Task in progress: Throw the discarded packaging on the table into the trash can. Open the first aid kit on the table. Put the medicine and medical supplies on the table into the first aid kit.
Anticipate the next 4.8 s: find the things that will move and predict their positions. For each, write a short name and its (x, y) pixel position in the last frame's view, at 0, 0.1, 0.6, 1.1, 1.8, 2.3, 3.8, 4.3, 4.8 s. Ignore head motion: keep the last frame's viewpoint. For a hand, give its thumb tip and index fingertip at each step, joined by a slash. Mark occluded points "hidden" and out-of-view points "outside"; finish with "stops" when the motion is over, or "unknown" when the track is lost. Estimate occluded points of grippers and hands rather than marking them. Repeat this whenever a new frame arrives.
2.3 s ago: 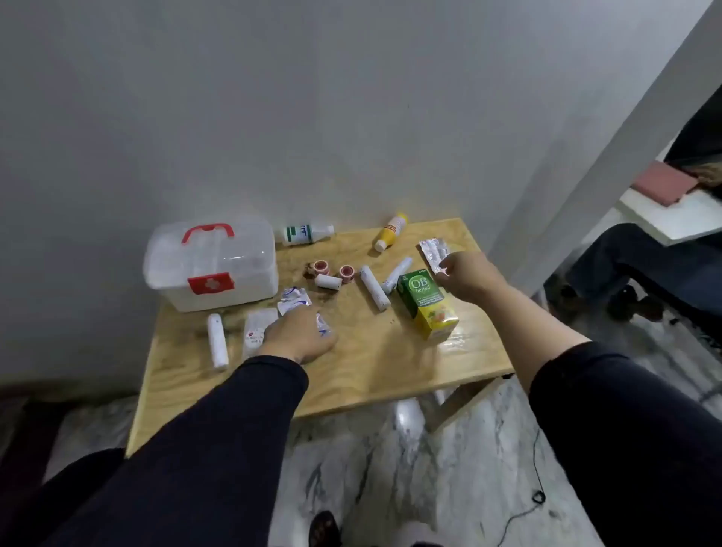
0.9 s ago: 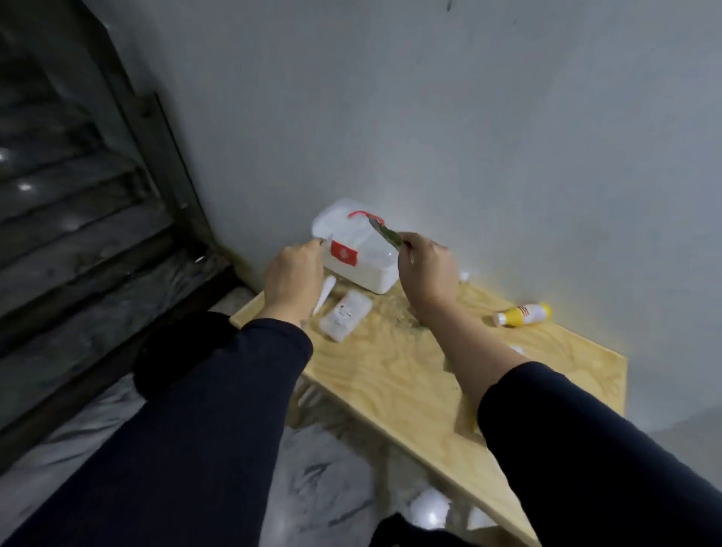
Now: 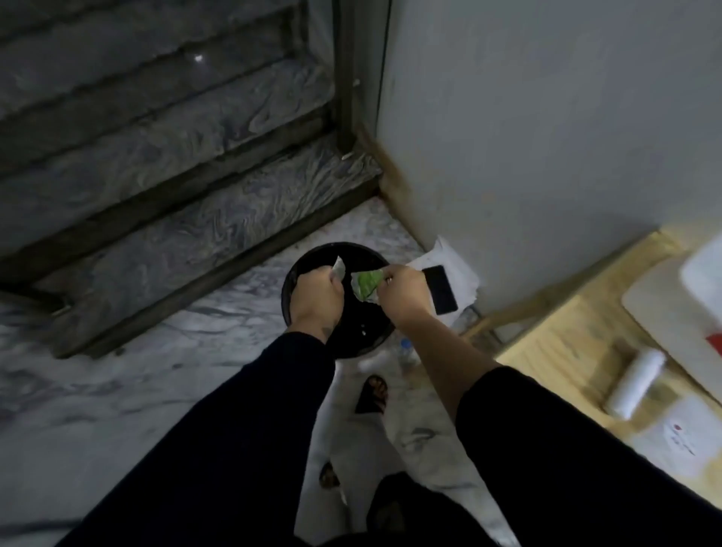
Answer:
first aid kit with clear lid and red handle: (702, 295) (702, 295) (702, 295) (702, 295) (702, 295) outside outside outside outside
left hand: (328, 273)/(329, 294) (334, 264)/(332, 283) (318, 265)/(321, 252) (408, 224)/(423, 202) (671, 301)/outside (707, 312)/outside outside outside outside
right hand: (390, 283)/(383, 276) (373, 269)/(375, 258) (359, 269)/(365, 256) (446, 246)/(465, 223) outside outside outside outside outside

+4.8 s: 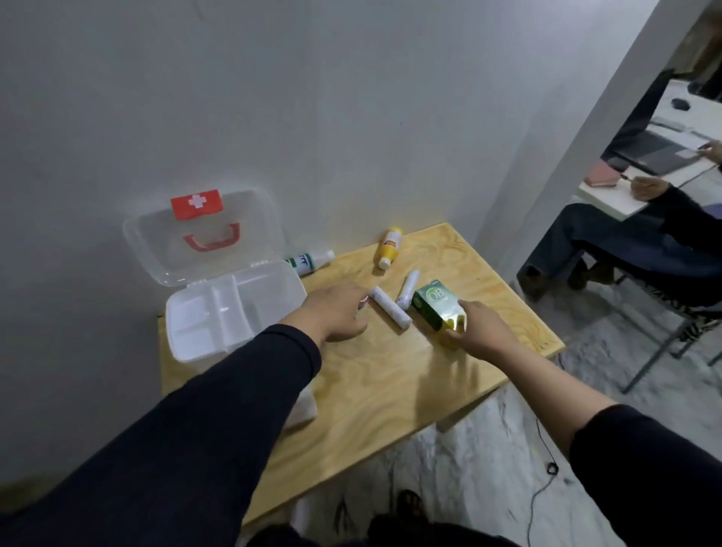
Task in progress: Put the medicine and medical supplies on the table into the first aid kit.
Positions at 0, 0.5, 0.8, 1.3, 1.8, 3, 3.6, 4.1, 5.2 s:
green and yellow medicine box: (440, 307) (460, 302) (436, 262) (307, 269) (268, 308) (265, 320) stops
small clear plastic case with label: (302, 408) (302, 408) (302, 408) (302, 408) (302, 408) (299, 379) (329, 318) (269, 299) (261, 303)
left hand: (365, 318)/(365, 300) (417, 323)/(413, 301) (387, 294)/(383, 275) (266, 323)/(226, 298) (257, 327)/(217, 306) (249, 330)/(211, 312) (251, 330)/(214, 312) (254, 327)/(214, 308) (283, 279)/(270, 266)
right hand: (442, 333)/(456, 307) (471, 326)/(481, 302) (451, 283)/(459, 249) (320, 272)/(316, 233) (270, 312)/(268, 285) (302, 399)/(313, 362) (341, 339)/(340, 299) (284, 300)/(287, 282) (338, 263)/(327, 251)

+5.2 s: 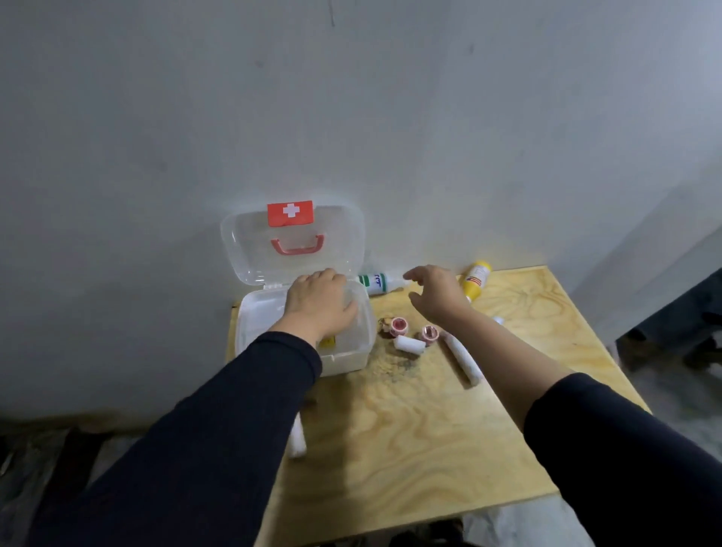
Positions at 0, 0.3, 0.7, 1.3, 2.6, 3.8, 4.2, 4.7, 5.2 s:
yellow bottle with white cap: (475, 280) (475, 280) (481, 276) (446, 249) (352, 294) stops
white bottle with green label: (381, 283) (381, 283) (381, 283) (381, 283) (380, 281) (401, 263) (356, 313) (356, 326) (358, 314)
left hand: (355, 296)/(344, 277) (423, 297)/(420, 279) (443, 295)/(436, 284) (420, 287)/(413, 268) (342, 331)/(306, 291) (344, 331)/(306, 294) (341, 330)/(307, 292) (340, 329)/(306, 294) (427, 291)/(423, 277)
right hand: (415, 290)/(406, 274) (477, 294)/(463, 283) (476, 286)/(464, 289) (453, 227)/(455, 219) (397, 272)/(392, 263) (406, 237)/(414, 221) (354, 298)/(356, 278) (354, 302)/(361, 283) (487, 308)/(490, 301)

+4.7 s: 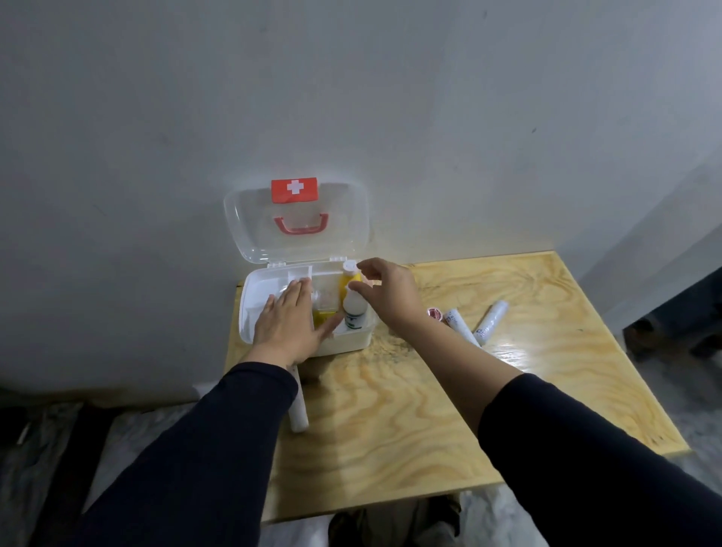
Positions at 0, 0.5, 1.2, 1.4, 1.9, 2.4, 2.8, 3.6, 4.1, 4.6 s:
pair of wrapped white gauze rolls: (476, 325) (476, 325) (470, 319) (480, 309) (388, 246) (307, 288) (319, 305) (324, 308) stops
short white bandage roll: (415, 326) (415, 326) (415, 326) (415, 326) (415, 326) (415, 326) (415, 326) (406, 325) (347, 374) hidden
long white gauze roll: (298, 404) (298, 404) (298, 404) (298, 404) (298, 404) (298, 404) (298, 404) (298, 404) (298, 404) (301, 377)
left hand: (339, 310)/(305, 274) (428, 273)/(425, 260) (446, 330)/(443, 325) (440, 331)/(435, 327) (349, 315)/(345, 297) (295, 325)/(261, 286) (293, 330)/(263, 290) (295, 325)/(278, 289) stops
right hand: (353, 284)/(361, 264) (489, 293)/(492, 286) (470, 324)/(467, 315) (476, 317)/(474, 302) (377, 254)/(381, 229) (313, 300)/(301, 264) (314, 310)/(312, 284) (416, 333)/(404, 310) (340, 377)/(336, 372) (301, 379)/(312, 367)

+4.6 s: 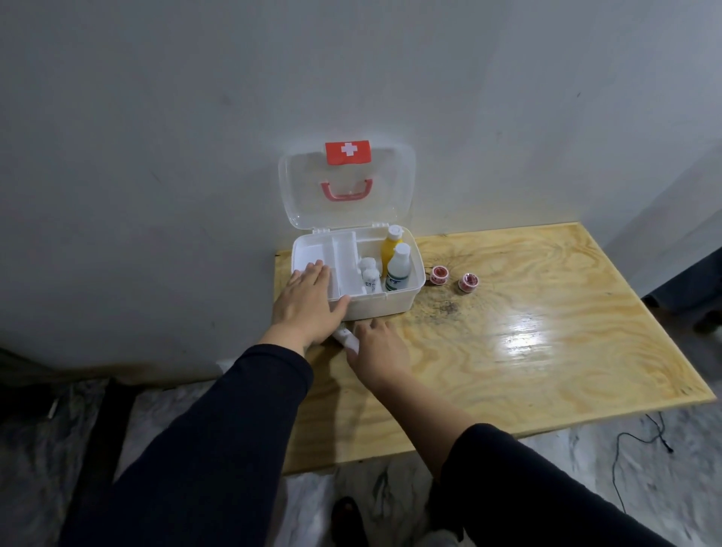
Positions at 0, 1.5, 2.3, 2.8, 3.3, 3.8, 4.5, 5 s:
short white bandage roll: hidden (314, 270) (315, 283) (316, 291) stops
long white gauze roll: (347, 339) hidden (346, 265) stops
pair of red and white tape rolls: (453, 279) (453, 279) (453, 279) (438, 274) (479, 247) (371, 215) (306, 246) (312, 254)
left hand: (346, 290)/(324, 258) (341, 290)/(292, 253) (444, 248)/(434, 226) (437, 262)/(433, 251) (450, 250)/(451, 233) (340, 262)/(316, 239) (337, 297)/(306, 247) (339, 301)/(298, 254)
right hand: (350, 341)/(357, 331) (324, 267)/(319, 233) (462, 243)/(449, 234) (460, 285)/(434, 263) (469, 246)/(467, 238) (360, 219)/(359, 211) (304, 243)/(312, 238) (351, 174)/(342, 139)

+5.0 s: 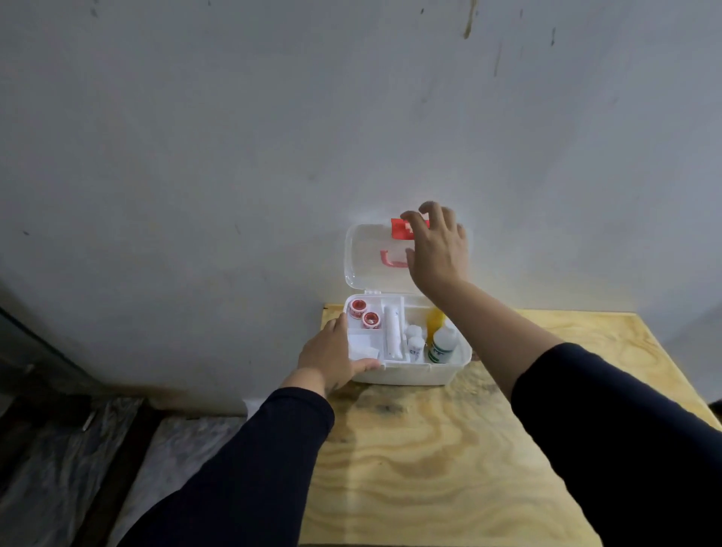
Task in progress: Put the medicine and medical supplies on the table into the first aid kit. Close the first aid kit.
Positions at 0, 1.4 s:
first aid kit with clear lid and red handle: (406, 302) (408, 332)
left hand: (385, 365)/(350, 311) (407, 344)/(386, 295)
right hand: (413, 247)/(408, 215) (419, 354)/(431, 307)

